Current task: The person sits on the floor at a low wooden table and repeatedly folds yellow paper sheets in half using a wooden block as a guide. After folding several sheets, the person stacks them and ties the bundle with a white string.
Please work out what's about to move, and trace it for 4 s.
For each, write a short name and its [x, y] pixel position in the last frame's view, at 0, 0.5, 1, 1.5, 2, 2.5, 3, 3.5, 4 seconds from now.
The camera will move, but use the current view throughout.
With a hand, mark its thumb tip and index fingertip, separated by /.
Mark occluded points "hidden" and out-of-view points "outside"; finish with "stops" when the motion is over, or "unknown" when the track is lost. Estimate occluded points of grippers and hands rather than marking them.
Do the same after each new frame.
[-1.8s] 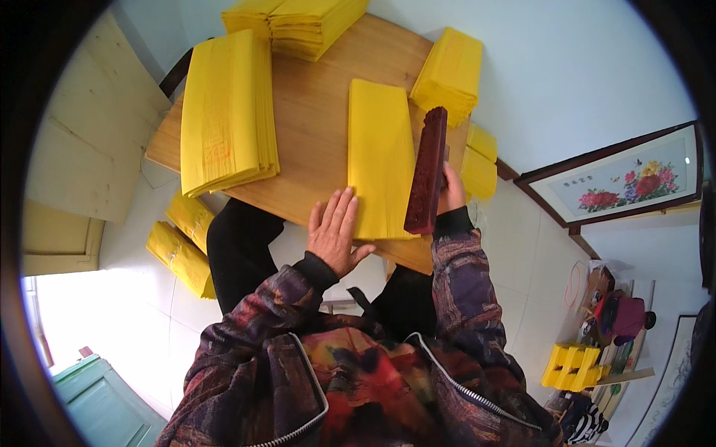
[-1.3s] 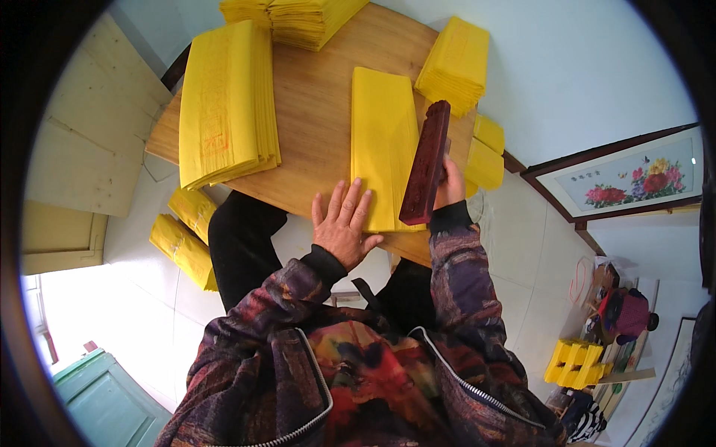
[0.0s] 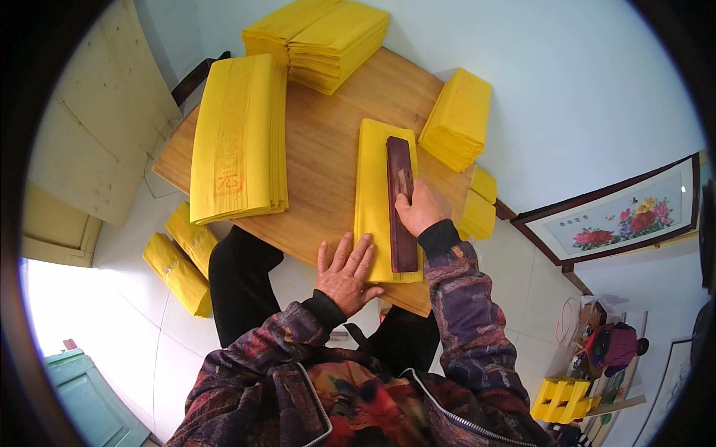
dark red wooden stamp block: [402, 202] [399, 204] [396, 205] [475, 234] [443, 270] [440, 267] [446, 266] [449, 270] [460, 258]
folded yellow paper sheet: [384, 199] [384, 199] [384, 199] [384, 199] [378, 199] [382, 194] [266, 126] [237, 128] [233, 131]
left hand: [382, 291]/[370, 247] [380, 295]/[380, 262] [379, 292]/[378, 266] [367, 250]/[362, 225] [356, 187]/[347, 189] [359, 184]/[351, 178] [237, 122]/[235, 114] [213, 116]/[205, 114] [197, 126]/[198, 111]
right hand: [403, 196]/[417, 193] [398, 197]/[412, 196] [396, 196]/[408, 195] [492, 229]/[477, 220] [449, 271]/[441, 264] [439, 273]/[443, 260] [463, 266]/[450, 256] [468, 270]/[454, 261] [469, 257]/[459, 248]

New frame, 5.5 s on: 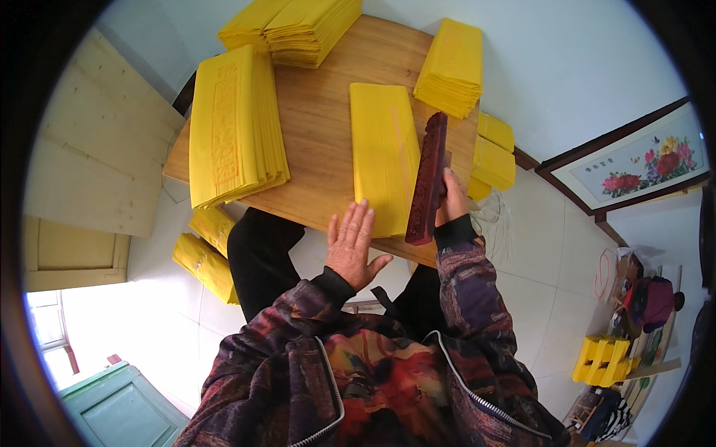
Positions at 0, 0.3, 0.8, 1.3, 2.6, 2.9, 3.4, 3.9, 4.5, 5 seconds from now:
dark red wooden stamp block: [427, 179] [425, 178] [421, 179] [414, 179] [395, 154] [394, 155] [394, 155] [392, 155] [485, 189] [453, 218]
left hand: [386, 257]/[369, 210] [377, 255]/[359, 210] [378, 252]/[362, 208] [380, 253]/[369, 213] [384, 255]/[371, 214] [383, 256]/[372, 213] [384, 256]/[373, 214] [384, 256]/[372, 214] [379, 244]/[369, 209] [346, 175]/[341, 171]
right hand: [448, 167]/[440, 171] [446, 168]/[438, 171] [442, 169]/[433, 171] [435, 170]/[426, 174] [389, 144]/[405, 140] [389, 147]/[406, 144] [389, 145]/[407, 143] [388, 146]/[406, 143] [493, 187]/[480, 178] [471, 211]/[453, 204]

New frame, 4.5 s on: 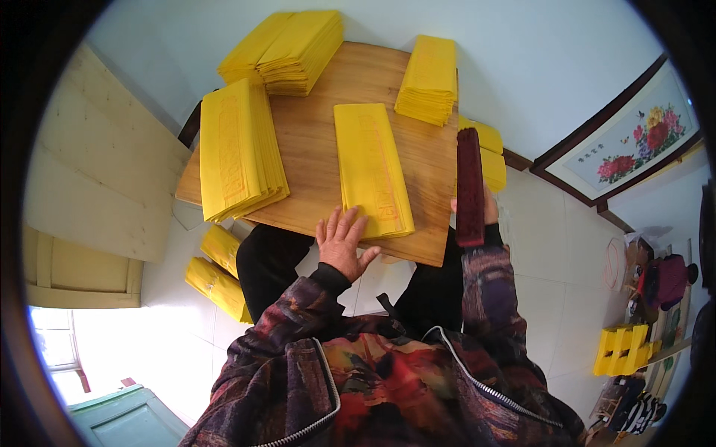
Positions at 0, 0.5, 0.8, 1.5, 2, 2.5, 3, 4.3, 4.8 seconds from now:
dark red wooden stamp block: [470, 187] [443, 218] [423, 208] [426, 206] [439, 213] [455, 219] [457, 220] [385, 162] [384, 164]
folded yellow paper sheet with pink stripe: [371, 169] [371, 169] [369, 170] [367, 170] [371, 169] [250, 118] [227, 146] stops
left hand: [375, 249]/[363, 217] [342, 189]/[337, 187] [347, 185]/[339, 189] [341, 177]/[335, 181] [360, 177]/[356, 173] [245, 143]/[250, 120] [213, 155]/[213, 149] [236, 263]/[246, 271] [383, 267]/[390, 243]
right hand: [477, 184]/[465, 177] [459, 208]/[441, 205] [431, 204]/[418, 195] [439, 197]/[425, 194] [447, 207]/[437, 204] [477, 212]/[456, 211] [456, 225]/[457, 214] [381, 153]/[396, 150] [379, 158]/[393, 155]

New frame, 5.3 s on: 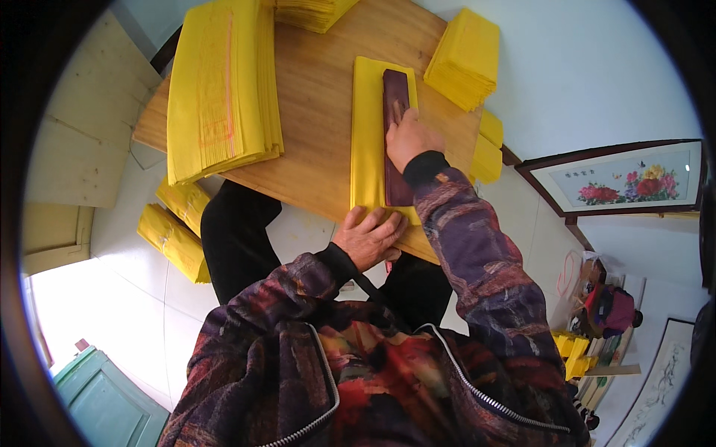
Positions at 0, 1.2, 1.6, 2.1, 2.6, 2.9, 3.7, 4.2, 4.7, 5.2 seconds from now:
dark red wooden stamp block: [397, 136] [463, 204] [454, 221] [452, 220] [445, 219] [452, 222] [456, 222] [460, 226] [454, 217] [457, 220]
folded yellow paper sheet: [379, 137] [379, 137] [376, 135] [398, 128] [315, 101] [366, 122] [429, 143] [487, 126] outside [203, 78]
creased yellow paper sheet: hidden hidden hidden [372, 78] [298, 224] [298, 173] [343, 148] [395, 188] stops
left hand: [391, 253]/[407, 222] [348, 147]/[343, 137] [357, 130]/[342, 129] [373, 118]/[366, 112] [285, 92]/[279, 83] [333, 113]/[327, 105] [415, 131]/[410, 126] [463, 108]/[456, 98] outside [174, 69]/[177, 67]
right hand: [393, 126]/[411, 125] [480, 200]/[465, 189] [472, 224]/[457, 214] [470, 223]/[454, 211] [466, 219]/[453, 209] [473, 222]/[461, 209] [466, 225]/[459, 215] [478, 227]/[462, 220] [473, 221]/[457, 211] [474, 222]/[458, 212]

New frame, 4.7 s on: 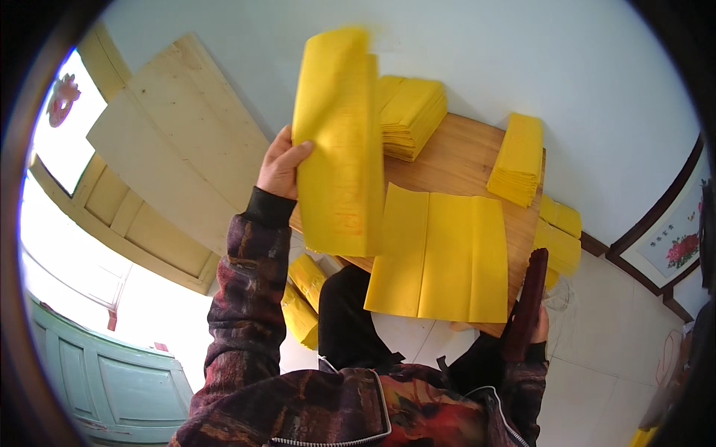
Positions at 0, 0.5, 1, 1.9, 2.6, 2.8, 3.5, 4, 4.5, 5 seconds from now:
dark red wooden stamp block: [526, 304] [527, 306] [526, 307] [524, 311] [529, 315] [531, 317] [543, 325] [541, 326] [530, 313] [492, 285]
folded yellow paper sheet: [337, 145] [332, 190] stops
creased yellow paper sheet: [441, 254] [441, 254] [441, 254] [463, 255] [477, 258] [476, 258] [471, 251] [473, 251] [447, 262] [443, 264]
left hand: [313, 145]/[319, 128] [312, 179]/[314, 178] [280, 205]/[282, 205] [397, 281]/[397, 262] [436, 292]/[438, 265] [440, 298]/[442, 270] [496, 310]/[498, 298] [482, 291]/[481, 282] [423, 304]/[426, 288] [402, 288]/[395, 274]
right hand: [542, 305]/[529, 298] [541, 305]/[529, 299] [537, 308]/[529, 301] [538, 311]/[526, 307] [541, 316]/[529, 310] [546, 318]/[533, 311] [535, 332]/[546, 313] [548, 326]/[545, 316] [536, 314]/[528, 305] [500, 282]/[488, 272]

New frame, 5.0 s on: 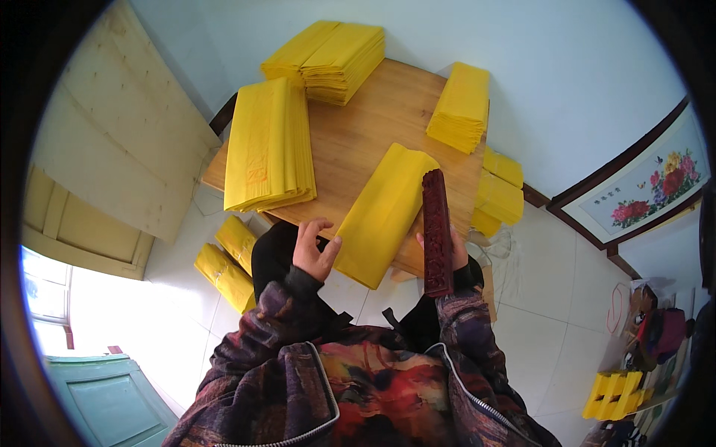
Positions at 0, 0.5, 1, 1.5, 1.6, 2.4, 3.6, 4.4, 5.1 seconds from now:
dark red wooden stamp block: [436, 234] [435, 213] [431, 171] [418, 171] [417, 171] [439, 171] [424, 172] stops
creased yellow paper sheet: [383, 213] [397, 204] [401, 206] stops
left hand: [340, 243]/[331, 228] [369, 250]/[368, 233] [380, 196]/[374, 175] [382, 196]/[379, 175] [383, 196]/[380, 176] [382, 193]/[380, 174] [374, 231]/[374, 209] [383, 248]/[385, 229] [395, 277]/[410, 254]
right hand: [445, 230]/[432, 220] [453, 207]/[439, 197] [446, 161]/[434, 160] [431, 159]/[423, 161] [431, 158]/[424, 162] [456, 163]/[445, 160] [440, 161]/[429, 159] [435, 158]/[425, 158] [434, 160]/[425, 159]

